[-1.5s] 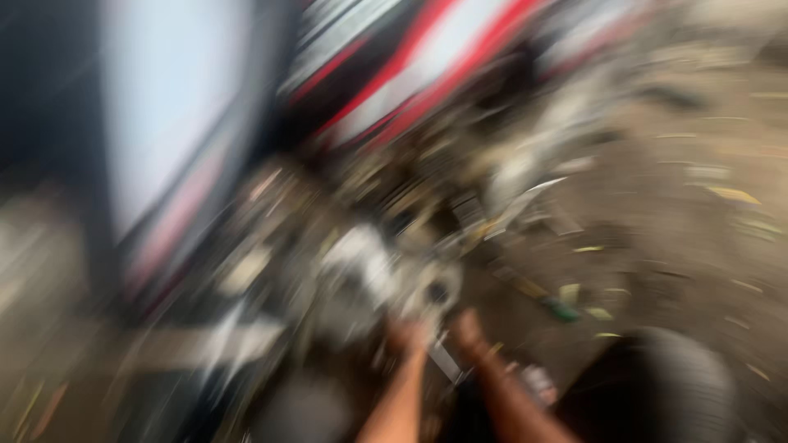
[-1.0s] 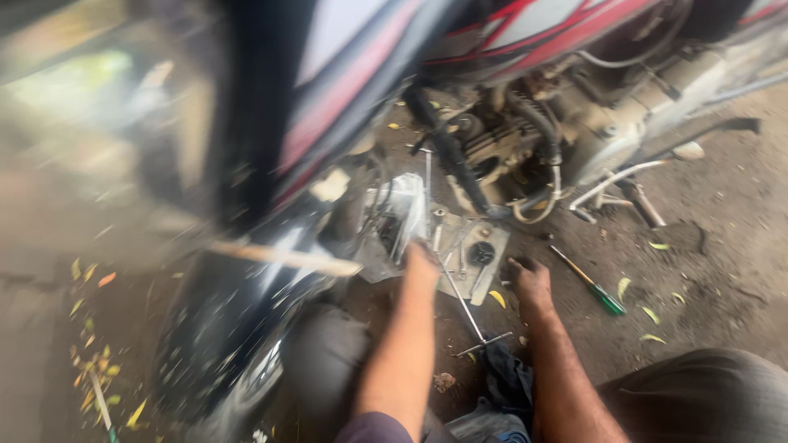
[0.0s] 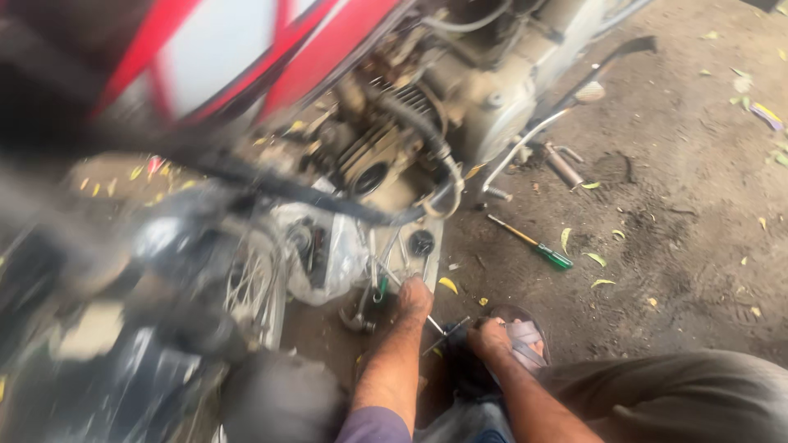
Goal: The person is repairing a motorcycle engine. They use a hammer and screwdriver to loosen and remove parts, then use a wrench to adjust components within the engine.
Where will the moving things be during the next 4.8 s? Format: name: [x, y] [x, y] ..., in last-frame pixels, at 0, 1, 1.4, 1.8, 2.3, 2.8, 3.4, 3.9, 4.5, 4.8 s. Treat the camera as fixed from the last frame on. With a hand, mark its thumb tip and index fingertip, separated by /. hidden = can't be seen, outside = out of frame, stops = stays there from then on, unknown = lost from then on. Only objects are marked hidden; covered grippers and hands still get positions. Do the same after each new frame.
small steel wrench: [389, 247] [429, 287] [419, 255] [331, 258] [353, 225] [350, 228] [352, 238] [353, 246] hidden hidden
left hand: [424, 291]/[422, 283] [419, 300]/[421, 303] [385, 272]/[389, 271] [320, 279]/[319, 277] [347, 223]/[353, 215] [340, 234]/[343, 229] [338, 217]/[352, 223] [329, 233]/[327, 233] [382, 253]/[379, 253] [403, 288]/[397, 289]
right hand: [472, 333]/[479, 329] [448, 279]/[451, 268] [452, 237]/[447, 236] [408, 235]/[402, 238] [387, 186]/[385, 193] [385, 180]/[386, 191] [380, 177]/[381, 186] [481, 304]/[488, 304] [492, 283]/[500, 271] [573, 261]/[577, 225]

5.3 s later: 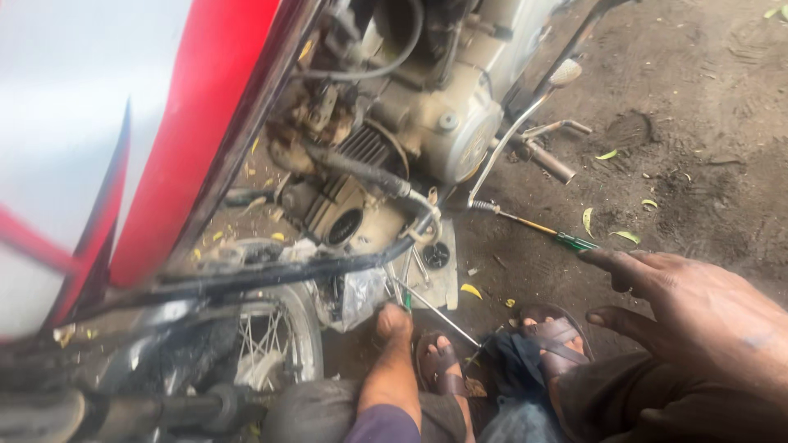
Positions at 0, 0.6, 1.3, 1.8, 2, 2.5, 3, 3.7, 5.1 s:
steel claw hammer: [359, 324] [350, 344] [478, 298] [508, 264] [516, 300] [498, 320] [451, 285] [468, 288] [468, 276]
small steel wrench: hidden [374, 299] [334, 285] [333, 254] hidden hidden hidden hidden [372, 257]
left hand: [408, 317]/[402, 319] [368, 316]/[358, 315] [346, 316]/[349, 303] [354, 273]/[349, 258] [361, 268]/[360, 252] [356, 279]/[353, 260] [352, 263]/[342, 250] [358, 253]/[352, 242] [365, 241]/[354, 228]
right hand: [596, 321]/[583, 250] [533, 352]/[523, 285] [490, 340]/[504, 327] [494, 324]/[485, 333] [486, 356]/[480, 343] [465, 343]/[478, 320] [431, 305]/[440, 313] [435, 310]/[442, 313] [438, 303]/[443, 326]

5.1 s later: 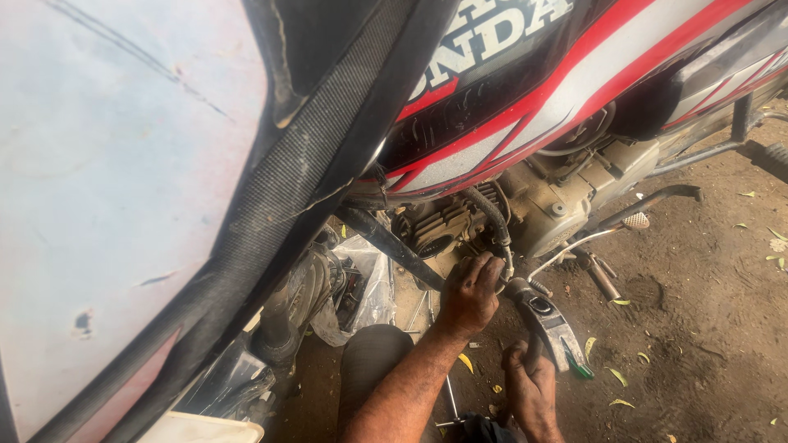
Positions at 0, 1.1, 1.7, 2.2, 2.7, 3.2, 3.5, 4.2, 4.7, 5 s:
steel claw hammer: [539, 338] [542, 343] [556, 344] [555, 342] [542, 336] [584, 346] [573, 346] [557, 344] [543, 336] [542, 331]
right hand: [516, 348]/[506, 371] [515, 356]/[512, 365] [526, 361]/[520, 377] [527, 359]/[521, 376] [515, 350]/[508, 371] [547, 357]/[532, 374] [539, 357]/[526, 374] [524, 354]/[513, 374] [518, 349]/[509, 368] [514, 348]/[508, 369]

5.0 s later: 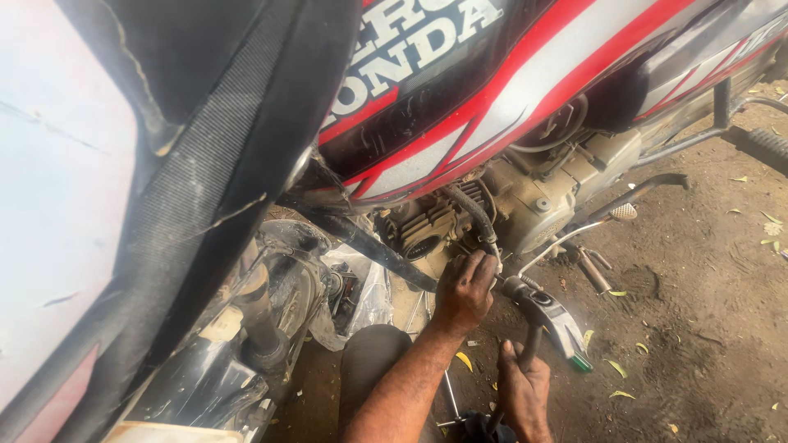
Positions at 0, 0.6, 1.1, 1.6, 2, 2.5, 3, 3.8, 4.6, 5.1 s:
steel claw hammer: [537, 330] [542, 335] [538, 334] [539, 330] [559, 346] [531, 333] [542, 316] [555, 309] [542, 290] [523, 302]
small steel wrench: [496, 281] [496, 280] [498, 280] [497, 277] [494, 277] [491, 278] [492, 255] [462, 230] [463, 227] [471, 297]
left hand: [486, 270]/[492, 255] [488, 267]/[491, 254] [489, 267]/[492, 254] [488, 268]/[491, 255] [488, 268]/[493, 253] [483, 263]/[489, 252] [481, 247]/[485, 238] [455, 225]/[454, 221] [451, 218]/[447, 211] [457, 228]/[456, 221]
right hand: [509, 347]/[503, 369] [508, 349]/[503, 369] [510, 348]/[505, 362] [506, 345]/[501, 368] [510, 350]/[504, 363] [499, 349]/[497, 373] [527, 347]/[522, 353] [556, 346]/[540, 345] [549, 330]/[534, 325] [523, 327]/[537, 323]

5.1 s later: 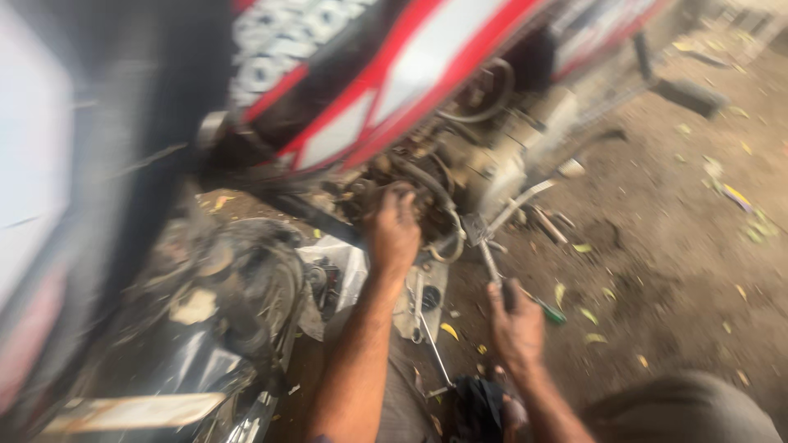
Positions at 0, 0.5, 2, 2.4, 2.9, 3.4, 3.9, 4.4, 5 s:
steel claw hammer: [489, 261] [476, 321] [404, 342] stops
long screwdriver with green handle and yellow shaft: [539, 304] [539, 304] [334, 306] [341, 268] [341, 263] [340, 258] hidden hidden [339, 256]
small steel wrench: [443, 267] [460, 319] hidden [340, 325] stops
left hand: [412, 200]/[410, 193] [464, 330]/[456, 324] [325, 328]/[309, 305] [321, 301]/[307, 281] [315, 295]/[311, 286] [315, 292]/[305, 279] [323, 295]/[316, 281] [317, 283]/[311, 270] [295, 286]/[301, 280]
right hand: [490, 283]/[505, 279] [471, 337]/[476, 343] [327, 324]/[325, 309] [334, 271]/[335, 271] [337, 258]/[342, 262] [334, 257]/[334, 260] [342, 250]/[340, 240] [326, 264]/[322, 250] [331, 262]/[334, 253]

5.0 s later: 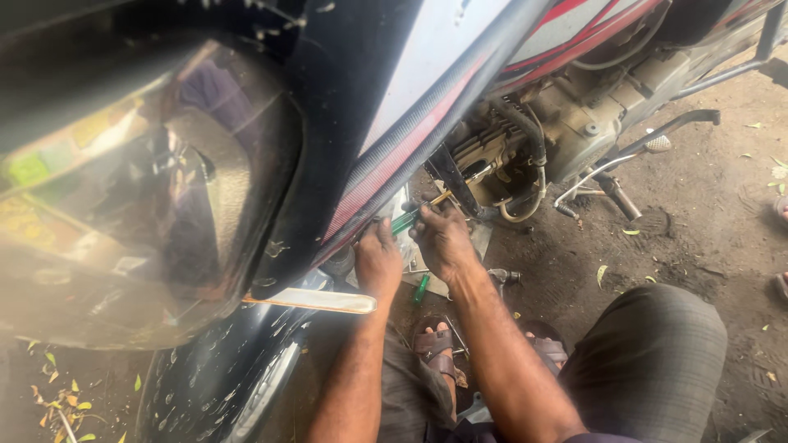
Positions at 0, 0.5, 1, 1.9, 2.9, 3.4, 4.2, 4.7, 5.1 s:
left hand: [387, 223]/[389, 219] [388, 221]/[386, 213] [393, 228]/[385, 214] [390, 228]/[383, 216] [392, 225]/[381, 210] [392, 226]/[386, 216] [384, 223]/[382, 224] [394, 228]/[385, 219] [404, 229]/[395, 218]

